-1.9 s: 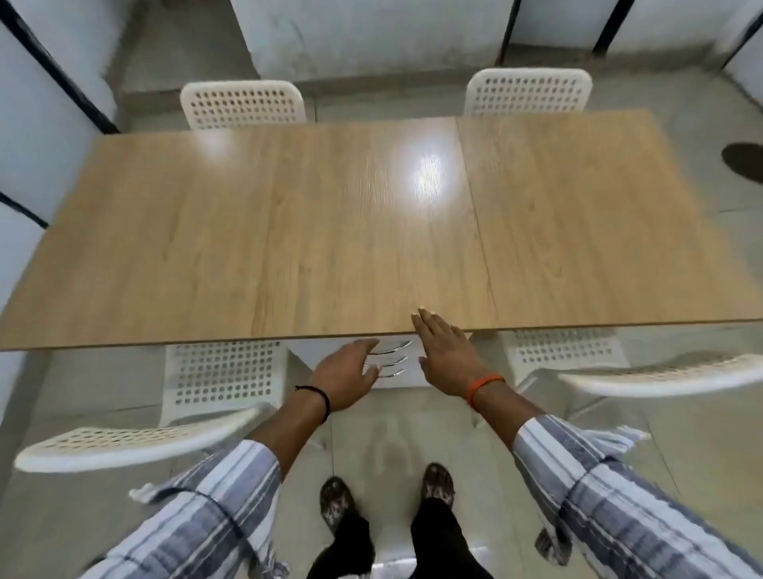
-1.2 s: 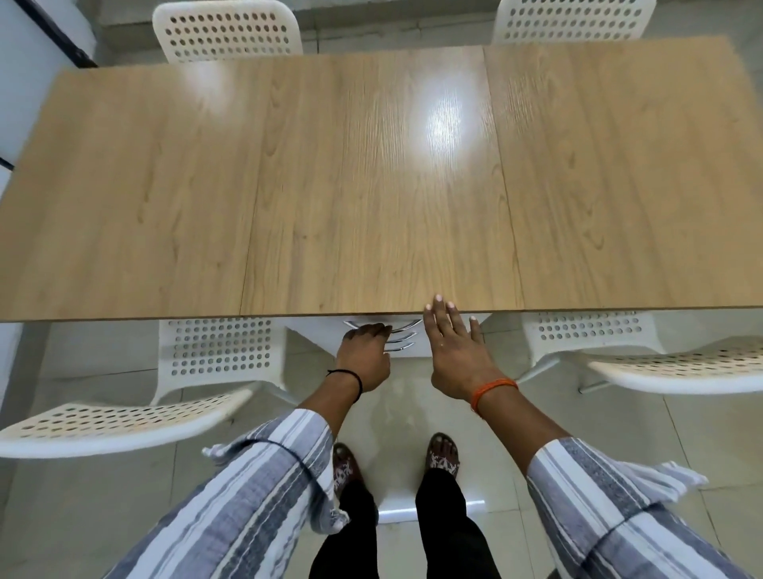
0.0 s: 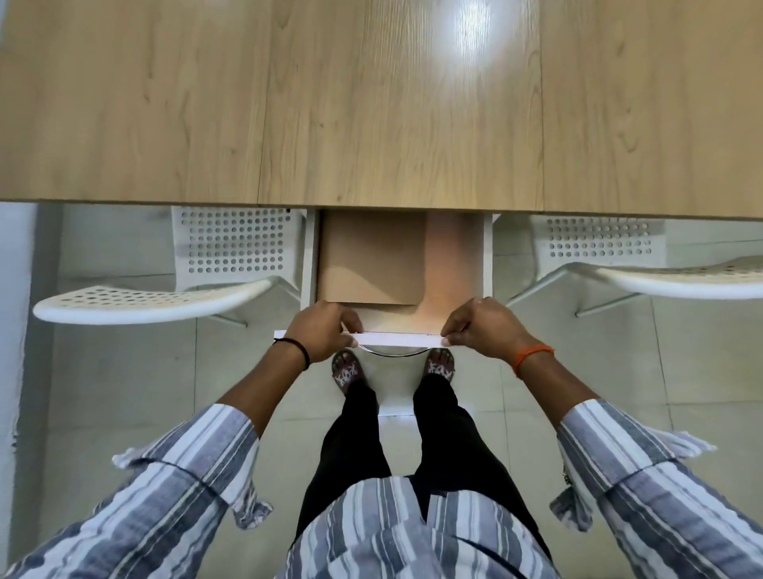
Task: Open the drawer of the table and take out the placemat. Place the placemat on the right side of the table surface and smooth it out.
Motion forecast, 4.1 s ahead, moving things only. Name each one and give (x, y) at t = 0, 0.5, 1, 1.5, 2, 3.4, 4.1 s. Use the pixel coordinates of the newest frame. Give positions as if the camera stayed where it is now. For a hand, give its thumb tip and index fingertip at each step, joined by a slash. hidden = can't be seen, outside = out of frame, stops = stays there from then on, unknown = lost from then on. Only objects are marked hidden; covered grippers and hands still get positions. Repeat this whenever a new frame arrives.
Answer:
white table drawer: (399, 281) (398, 317) stops
stack of tan placemats: (372, 257) (372, 257) (366, 285) (380, 284) (399, 299) (382, 73) (402, 31)
left hand: (356, 342)/(360, 332) (347, 323)/(329, 302) (355, 317)/(330, 313) (360, 310)/(347, 303) (353, 326)/(358, 304) (345, 149)/(328, 161) (285, 96)/(298, 97)
right hand: (444, 343)/(444, 337) (425, 350)/(432, 326) (422, 329)/(432, 311) (430, 331)/(435, 324) (421, 312)/(433, 300) (465, 160)/(475, 132) (495, 124)/(502, 110)

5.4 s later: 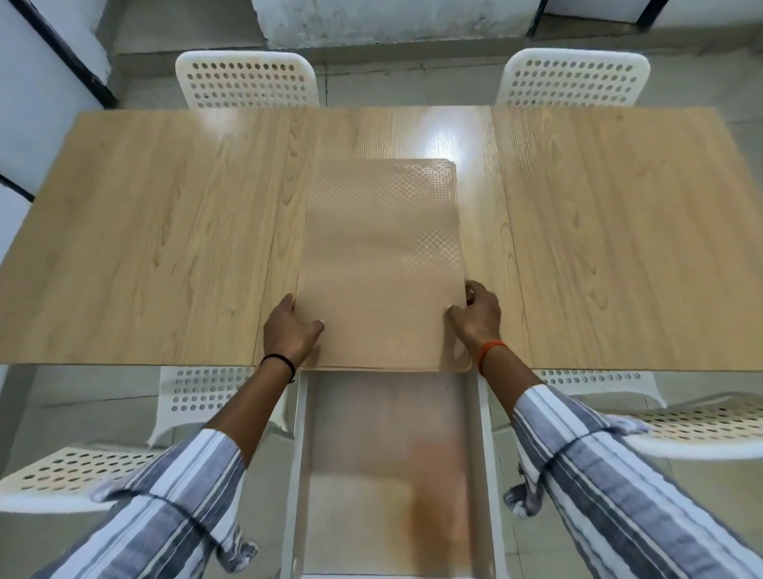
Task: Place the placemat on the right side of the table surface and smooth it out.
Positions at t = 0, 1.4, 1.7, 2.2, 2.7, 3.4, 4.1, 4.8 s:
tan textured placemat: hidden (382, 259) (382, 258) (378, 248) (373, 262) (378, 277) (619, 348) (705, 312)
left hand: (323, 321)/(289, 296) (298, 322)/(293, 311) (307, 320)/(301, 312) (311, 306)/(309, 303) (291, 345)/(289, 311) (310, 311)/(310, 275) (548, 379)/(544, 336) (756, 406)/outside
right hand: (448, 308)/(465, 285) (436, 379)/(452, 321) (434, 379)/(450, 318) (454, 332)/(481, 311) (453, 315)/(451, 318) (470, 312)/(457, 276) (746, 386)/(735, 351) outside

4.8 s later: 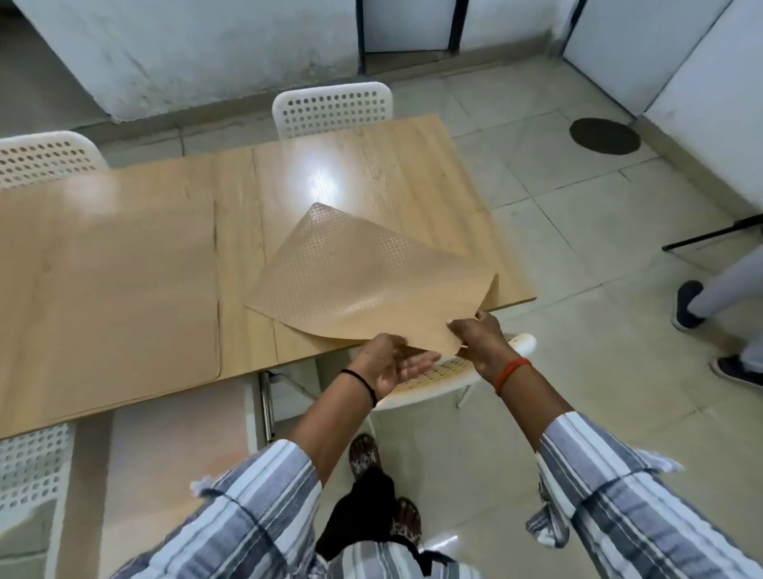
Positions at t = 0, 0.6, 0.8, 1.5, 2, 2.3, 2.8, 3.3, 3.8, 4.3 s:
tan textured placemat: (372, 281) (404, 271) (405, 269) (408, 260) stops
left hand: (405, 346)/(418, 347) (374, 296)/(362, 257) (385, 303)/(365, 257) (388, 296)/(365, 247) (387, 296)/(364, 247) (388, 297)/(366, 248) (366, 235)/(353, 218) (349, 241)/(334, 220) (346, 241)/(339, 218) (347, 239)/(340, 218)
right hand: (449, 325)/(454, 311) (509, 276)/(506, 249) (494, 270)/(504, 239) (454, 277)/(472, 234) (454, 277)/(472, 231) (455, 279)/(472, 231) (404, 239)/(406, 211) (360, 240)/(361, 217) (419, 218)/(428, 195) (462, 262)/(472, 234)

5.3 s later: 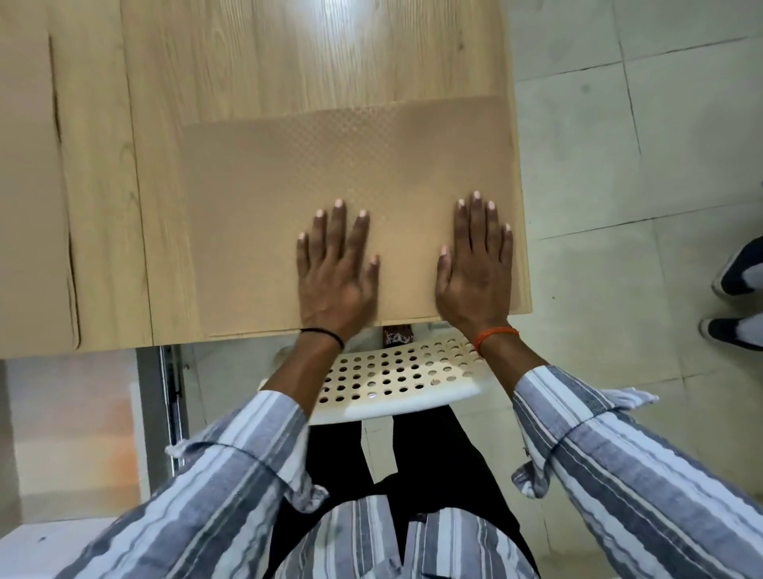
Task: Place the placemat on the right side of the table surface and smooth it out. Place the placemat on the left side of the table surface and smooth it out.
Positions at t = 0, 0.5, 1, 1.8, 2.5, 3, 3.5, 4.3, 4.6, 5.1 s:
left hand: (370, 258)/(355, 214) (257, 251)/(239, 208) (337, 186)/(320, 142) (230, 189)/(218, 185) outside outside outside outside outside outside
right hand: (451, 248)/(472, 203) (450, 250)/(470, 203) (443, 244)/(464, 199) (429, 243)/(446, 204) (87, 305)/(86, 279) (43, 301)/(70, 264) (51, 300)/(65, 267) (47, 302)/(69, 268) (39, 302)/(78, 246) (49, 301)/(78, 257)

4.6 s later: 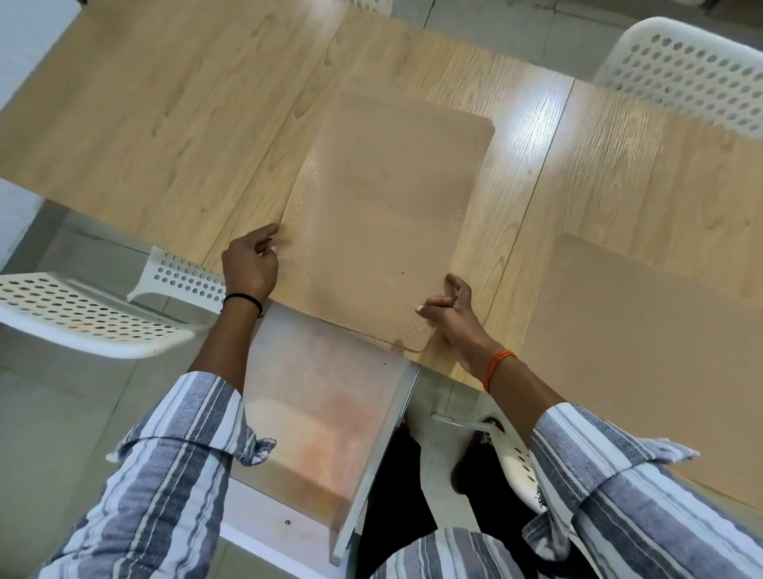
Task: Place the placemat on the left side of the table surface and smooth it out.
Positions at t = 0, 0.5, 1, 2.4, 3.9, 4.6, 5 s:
tan textured placemat: (377, 215) (373, 219) (374, 211) (376, 297) outside (9, 170) (9, 141)
left hand: (269, 251)/(276, 226) (278, 235)/(269, 246) (274, 245)/(275, 238) (259, 335)/(251, 302) outside outside outside
right hand: (417, 308)/(446, 277) (421, 310)/(441, 284) (443, 282)/(440, 286) (501, 338)/(494, 302) outside (43, 162)/(51, 146) (9, 203)/(48, 179)

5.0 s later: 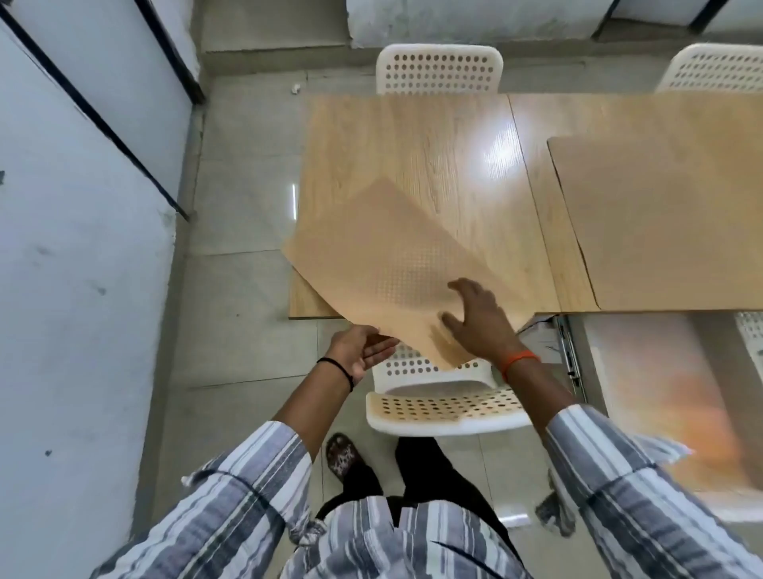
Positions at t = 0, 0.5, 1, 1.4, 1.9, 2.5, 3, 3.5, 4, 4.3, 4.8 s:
tan textured placemat: (399, 269) (411, 248) (412, 247) (403, 249) (403, 249) (405, 252) stops
left hand: (378, 335)/(380, 334) (417, 320)/(426, 326) (399, 316)/(393, 265) (411, 310)/(393, 263) (411, 310)/(393, 264) (406, 310)/(393, 267) (406, 307)/(390, 271) (353, 282)/(355, 264) (338, 279)/(328, 249) (333, 262)/(325, 248) (353, 222)/(342, 195)
right hand: (444, 314)/(452, 285) (483, 327)/(460, 299) (461, 326)/(471, 281) (467, 306)/(470, 262) (429, 306)/(443, 266) (434, 308)/(445, 267) (433, 308)/(444, 268) (382, 286)/(390, 260) (383, 288)/(391, 257) (381, 283)/(391, 259) (378, 238)/(388, 235)

